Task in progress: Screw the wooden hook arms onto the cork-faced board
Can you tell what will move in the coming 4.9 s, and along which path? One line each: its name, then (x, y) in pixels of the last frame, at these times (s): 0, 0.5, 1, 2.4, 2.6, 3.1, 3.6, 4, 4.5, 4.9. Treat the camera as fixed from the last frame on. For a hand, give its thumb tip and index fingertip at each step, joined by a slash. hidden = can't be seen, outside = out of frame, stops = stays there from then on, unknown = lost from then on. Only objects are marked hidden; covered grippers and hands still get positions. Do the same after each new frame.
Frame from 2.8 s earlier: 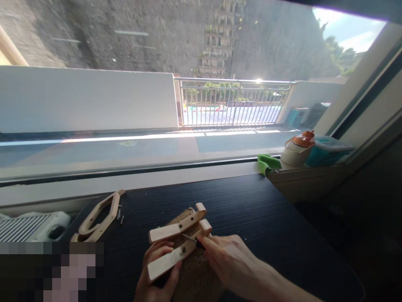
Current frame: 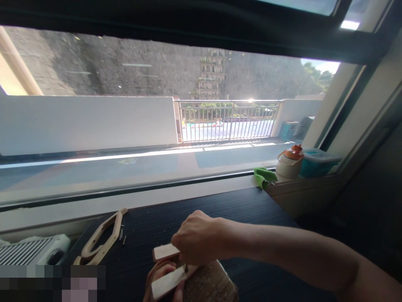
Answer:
right hand: (181, 257)/(186, 254) (187, 256)/(187, 258) (186, 260)/(184, 265) (183, 260)/(181, 265) (184, 257)/(183, 260) (183, 257)/(184, 260) (176, 259)/(182, 257) (184, 254)/(185, 258) (184, 254)/(184, 257) (181, 253)/(183, 250)

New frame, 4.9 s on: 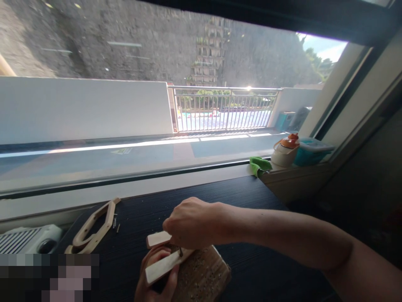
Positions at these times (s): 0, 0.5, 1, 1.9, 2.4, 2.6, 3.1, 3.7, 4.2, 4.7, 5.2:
right hand: (174, 240)/(177, 237) (182, 239)/(180, 244) (174, 247)/(177, 244) (182, 240)/(183, 246) (178, 240)/(181, 241) (180, 240)/(179, 246) (176, 242)/(178, 240) (180, 237)/(181, 240) (179, 242)/(177, 249) (171, 242)/(177, 237) (176, 243)/(178, 244)

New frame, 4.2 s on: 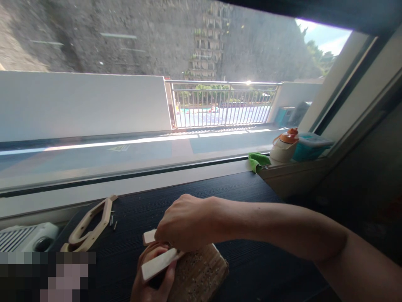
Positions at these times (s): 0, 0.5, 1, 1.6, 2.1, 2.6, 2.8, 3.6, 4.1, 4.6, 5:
right hand: (175, 239)/(174, 246) (167, 240)/(174, 234) (173, 241)/(174, 241) (176, 243)/(176, 249) (168, 243)/(174, 238) (172, 238)/(175, 240) (168, 238)/(176, 234) (170, 240)/(177, 235) (177, 239)/(177, 244) (175, 240)/(176, 239) (175, 238)/(175, 238)

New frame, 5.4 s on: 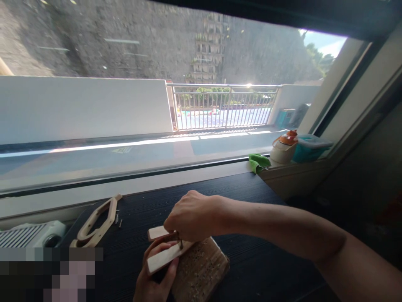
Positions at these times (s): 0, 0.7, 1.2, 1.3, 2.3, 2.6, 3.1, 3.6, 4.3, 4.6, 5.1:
right hand: (179, 235)/(180, 236) (179, 236)/(180, 229) (178, 237)/(180, 237) (176, 237)/(180, 235) (171, 236)/(178, 233) (178, 238)/(180, 243) (172, 236)/(178, 232) (180, 236)/(179, 241) (180, 241)/(183, 248) (181, 235)/(183, 236) (176, 239)/(179, 244)

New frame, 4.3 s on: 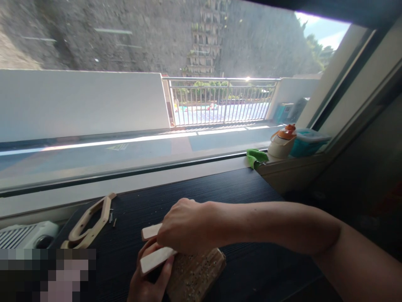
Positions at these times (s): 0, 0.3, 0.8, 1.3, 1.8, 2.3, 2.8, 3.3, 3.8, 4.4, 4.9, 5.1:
right hand: (175, 240)/(178, 247) (176, 234)/(178, 235) (170, 239)/(173, 244) (169, 233)/(175, 229) (172, 240)/(173, 247) (171, 235)/(168, 233) (170, 233)/(173, 236) (169, 236)/(175, 242) (167, 232)/(174, 230) (170, 235)/(177, 242) (173, 236)/(174, 239) (174, 238)/(174, 245)

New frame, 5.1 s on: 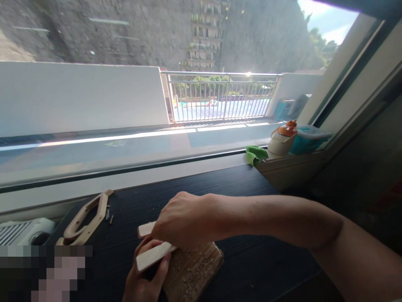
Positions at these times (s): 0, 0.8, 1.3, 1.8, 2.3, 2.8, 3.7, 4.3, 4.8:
right hand: (170, 237)/(171, 244) (167, 237)/(170, 243) (161, 234)/(168, 231) (173, 233)/(173, 241) (166, 233)/(169, 235) (167, 231)/(171, 234) (162, 230)/(170, 227) (167, 231)/(169, 236) (158, 226)/(168, 221)

